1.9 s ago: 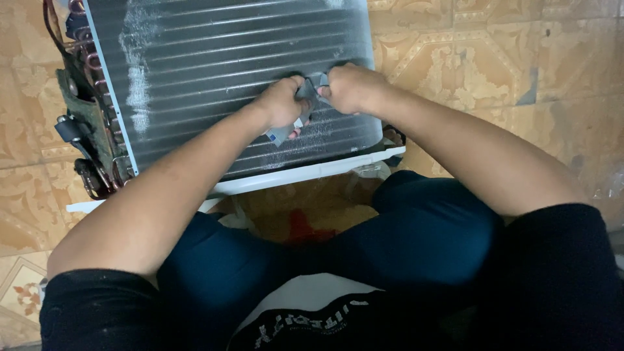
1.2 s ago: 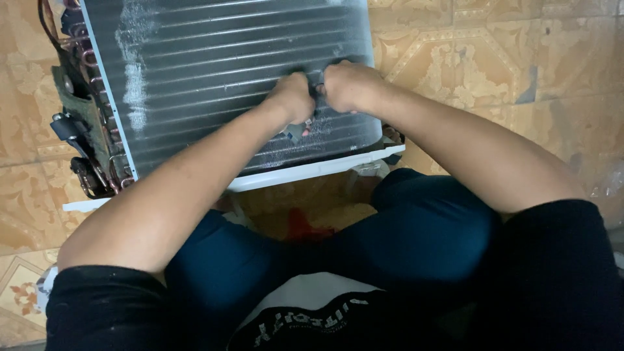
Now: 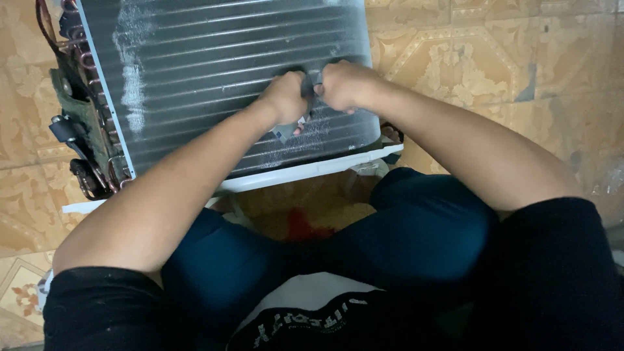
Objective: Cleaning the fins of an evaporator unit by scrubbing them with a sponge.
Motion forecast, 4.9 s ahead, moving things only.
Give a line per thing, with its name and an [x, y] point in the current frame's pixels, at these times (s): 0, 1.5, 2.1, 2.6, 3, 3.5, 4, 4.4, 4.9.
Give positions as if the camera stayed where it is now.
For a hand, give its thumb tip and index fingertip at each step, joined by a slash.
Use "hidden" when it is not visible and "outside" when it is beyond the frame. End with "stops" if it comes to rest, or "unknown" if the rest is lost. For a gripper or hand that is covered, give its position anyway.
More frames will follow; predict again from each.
gray scrubbing pad with blue and white label: [299, 115] [298, 110] [299, 108] [301, 108] [296, 99] [297, 101] [297, 104] [298, 106] [295, 91]
small gray scrubbing pad: [318, 79] [322, 74] [321, 73] [319, 70] [319, 61] [316, 64] [316, 66] [315, 65] [322, 47]
left hand: [303, 99]/[307, 101] [307, 98]/[312, 93] [308, 95]/[311, 91] [313, 94]/[315, 88] [303, 85]/[305, 72] [301, 88]/[305, 82] [305, 89]/[304, 84] [307, 89]/[307, 86] [303, 75]/[310, 64]
right hand: [319, 88]/[341, 109] [324, 83]/[345, 101] [323, 81]/[343, 99] [321, 78]/[337, 97] [321, 68]/[335, 72] [319, 74]/[335, 84] [319, 76]/[335, 87] [319, 78]/[336, 89] [323, 52]/[336, 59]

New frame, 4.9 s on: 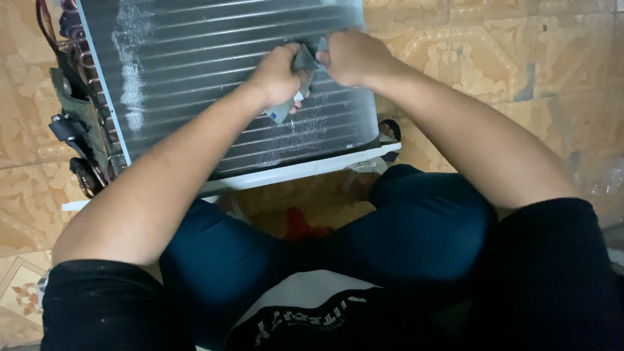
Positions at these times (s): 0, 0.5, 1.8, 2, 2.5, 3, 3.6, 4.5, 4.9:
gray scrubbing pad with blue and white label: [294, 91] [299, 99] [304, 103] [304, 103] [275, 100] [279, 111] [287, 110] [295, 113] [300, 115]
small gray scrubbing pad: [322, 47] [329, 59] [325, 63] [322, 64] [329, 71] [322, 82] [326, 75] [322, 81] [320, 80]
left hand: [302, 74]/[309, 63] [310, 83]/[312, 77] [309, 85]/[311, 78] [313, 87]/[316, 79] [288, 86]/[292, 73] [293, 103]/[300, 95] [301, 101]/[309, 94] [306, 101]/[312, 101] [310, 98]/[313, 100]
right hand: [323, 51]/[336, 59] [329, 67]/[353, 85] [327, 71]/[343, 82] [325, 73]/[344, 85] [330, 75]/[347, 87] [325, 89]/[344, 94] [329, 82]/[345, 86] [328, 89]/[343, 93] [325, 88]/[342, 96]

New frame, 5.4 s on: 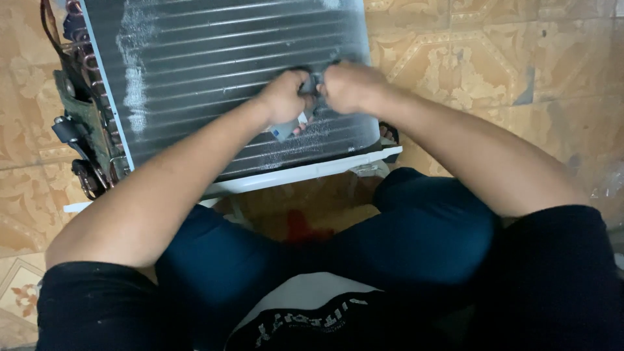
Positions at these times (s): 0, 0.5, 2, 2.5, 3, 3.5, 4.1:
gray scrubbing pad with blue and white label: [299, 114] [285, 114] [302, 123] [305, 123] [305, 123] [306, 122] [296, 115]
left hand: [310, 101]/[315, 97] [297, 106]/[304, 104] [316, 120]/[319, 106] [313, 117]/[320, 105] [312, 114]/[316, 106] [318, 117]/[322, 109] [305, 103]/[313, 101]
right hand: [325, 87]/[341, 103] [328, 97]/[348, 107] [334, 91]/[347, 104] [333, 93]/[347, 106] [340, 99]/[347, 108] [341, 99]/[345, 111] [332, 87]/[346, 96]

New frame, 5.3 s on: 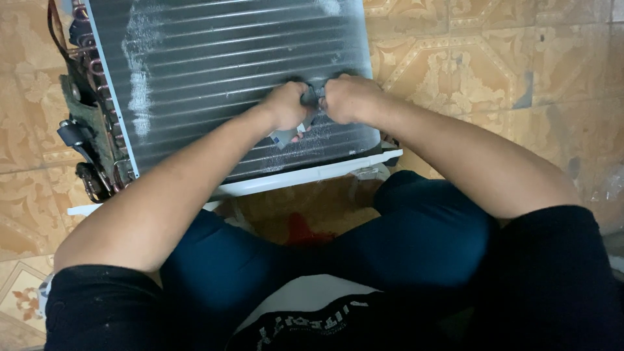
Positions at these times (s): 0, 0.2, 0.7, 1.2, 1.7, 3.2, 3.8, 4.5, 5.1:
gray scrubbing pad with blue and white label: [299, 124] [299, 124] [300, 124] [300, 124] [297, 133] [293, 113] [296, 121] [302, 129] [296, 117]
left hand: [314, 121]/[318, 111] [312, 122]/[316, 112] [311, 120]/[317, 113] [310, 121]/[316, 115] [306, 119]/[306, 114] [304, 101]/[310, 95] [309, 108]/[311, 109] [315, 126]/[316, 116] [306, 104]/[310, 101]

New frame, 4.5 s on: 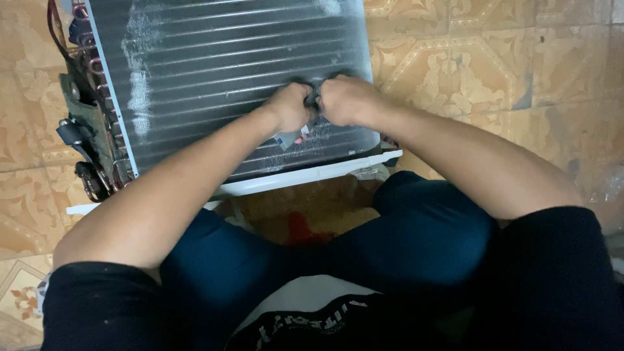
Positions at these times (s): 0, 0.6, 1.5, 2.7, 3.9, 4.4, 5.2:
gray scrubbing pad with blue and white label: [302, 127] [296, 115] [302, 119] [297, 115] [299, 122] [294, 109] [294, 121]
small gray scrubbing pad: [318, 92] [319, 81] [321, 82] [319, 81] [316, 84] [318, 71] [315, 86]
left hand: [315, 123]/[316, 114] [306, 101]/[310, 98] [316, 111]/[318, 101] [300, 102]/[308, 99] [305, 108]/[310, 106] [302, 95]/[305, 93] [307, 111]/[309, 111]
right hand: [330, 105]/[337, 117] [324, 91]/[343, 107] [326, 93]/[339, 110] [323, 88]/[339, 106] [324, 95]/[333, 107] [321, 77]/[341, 97] [318, 96]/[339, 110]

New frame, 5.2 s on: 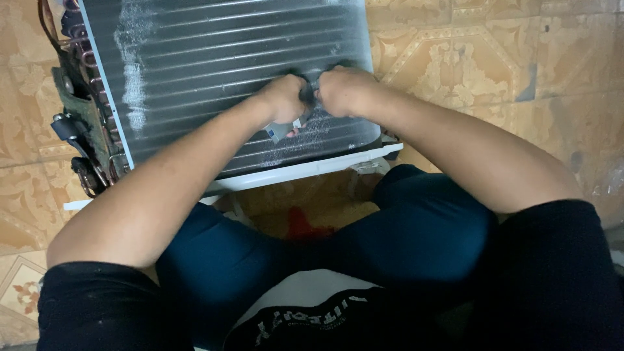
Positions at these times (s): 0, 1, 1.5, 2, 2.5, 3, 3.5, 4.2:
left hand: [307, 109]/[310, 109] [306, 107]/[309, 116] [306, 110]/[308, 112] [311, 118]/[312, 111] [302, 92]/[307, 92] [301, 101]/[306, 100] stops
right hand: [319, 95]/[340, 109] [333, 102]/[337, 109] [331, 102]/[336, 110] [328, 102]/[335, 115] [324, 88]/[332, 98] [320, 88]/[334, 102] [321, 90]/[335, 105] [336, 95]/[335, 102]

